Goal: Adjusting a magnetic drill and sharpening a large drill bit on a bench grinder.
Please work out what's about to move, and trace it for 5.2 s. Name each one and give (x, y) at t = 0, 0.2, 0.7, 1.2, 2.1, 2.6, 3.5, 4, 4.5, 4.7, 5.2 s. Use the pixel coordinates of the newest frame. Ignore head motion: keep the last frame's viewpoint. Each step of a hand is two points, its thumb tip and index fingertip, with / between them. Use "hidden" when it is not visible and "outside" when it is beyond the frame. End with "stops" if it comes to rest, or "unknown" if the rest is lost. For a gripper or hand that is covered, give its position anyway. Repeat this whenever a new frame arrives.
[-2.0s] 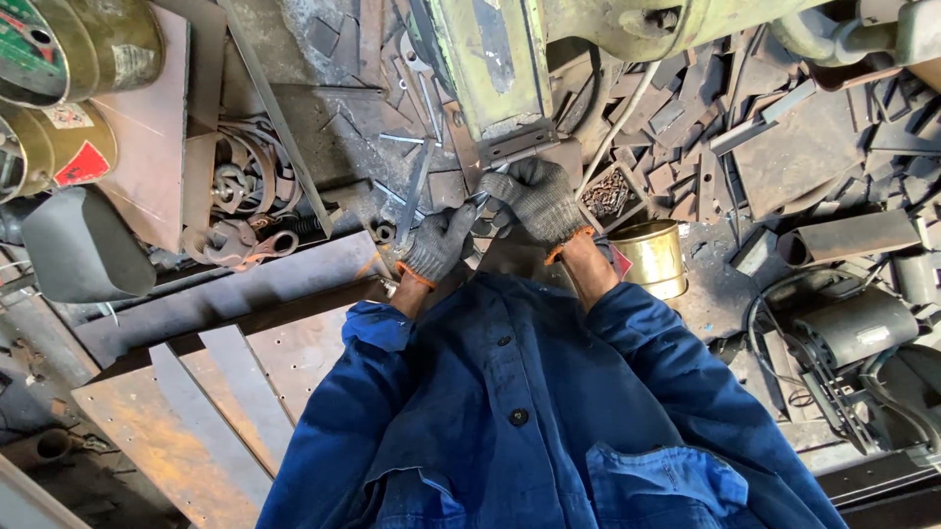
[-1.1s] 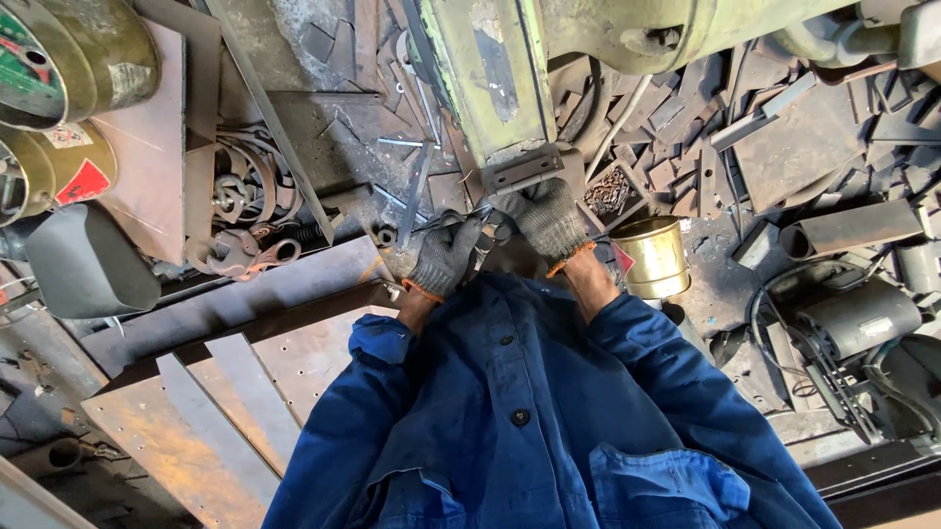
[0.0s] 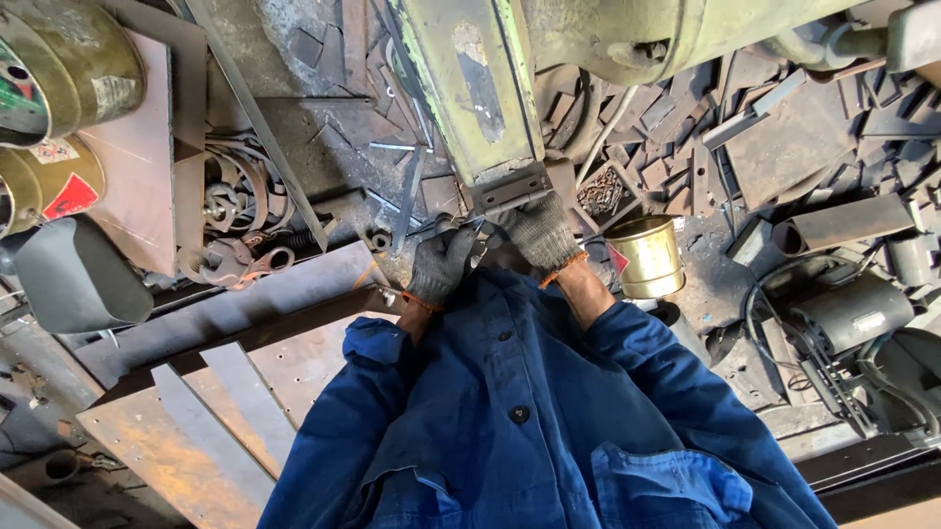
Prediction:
right hand: (498, 209)/(501, 193) (492, 212)/(499, 199) (501, 212)/(501, 198) (501, 212)/(497, 203) (496, 219)/(496, 210) (495, 210)/(504, 194) (498, 217)/(495, 204) (495, 215)/(496, 200) (491, 210)/(506, 194) (490, 212)/(500, 200) (489, 236)/(494, 210)

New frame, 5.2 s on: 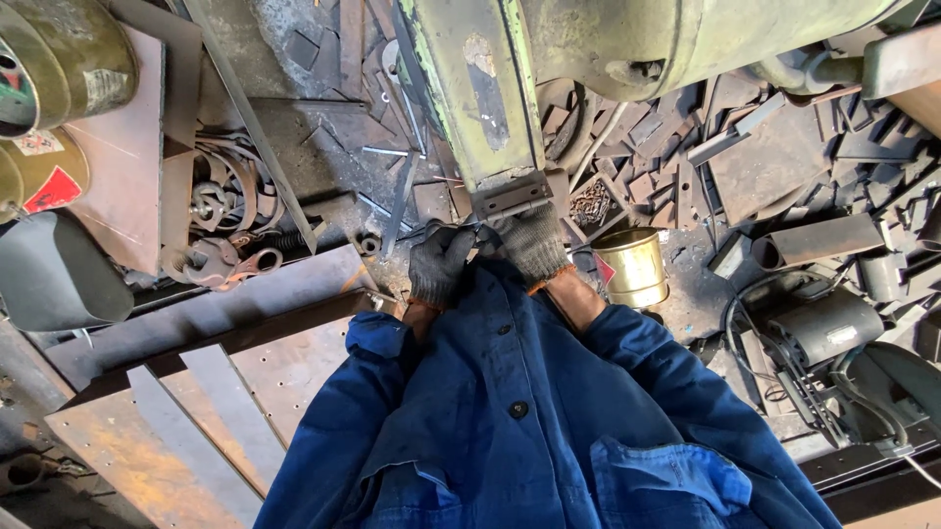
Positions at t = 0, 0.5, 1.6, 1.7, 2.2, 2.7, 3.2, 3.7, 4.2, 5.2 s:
left hand: (468, 238)/(463, 236) (465, 235)/(463, 234) (470, 246)/(464, 230) (469, 248)/(469, 232) (472, 255)/(470, 236) (472, 256)/(470, 231) (470, 259)/(470, 234) (472, 258)/(469, 233) (471, 258)/(470, 234) (477, 264)/(474, 238)
right hand: (484, 240)/(490, 214) (492, 218)/(495, 202) (487, 253)/(495, 216) (484, 248)/(490, 217) (494, 229)/(495, 213) (484, 253)/(495, 214) (481, 257)/(495, 213) (494, 234)/(494, 211) (493, 224)/(497, 211) (487, 211)/(485, 193)

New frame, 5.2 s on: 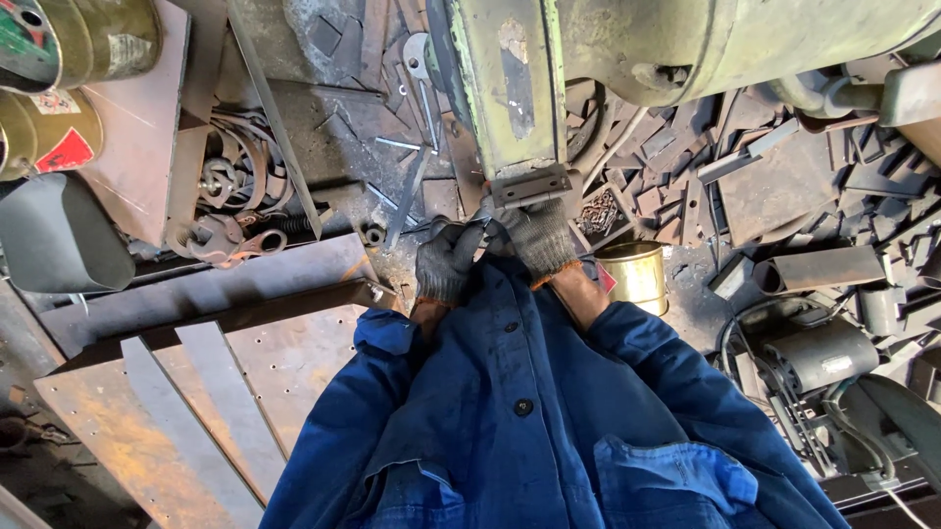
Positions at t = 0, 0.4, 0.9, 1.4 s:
left hand: (482, 258)/(481, 231) (477, 245)/(474, 226) (475, 231)/(466, 237) (477, 231)/(468, 242)
right hand: (497, 205)/(496, 187) (499, 206)/(496, 194) (486, 201)/(489, 213) (490, 203)/(491, 211)

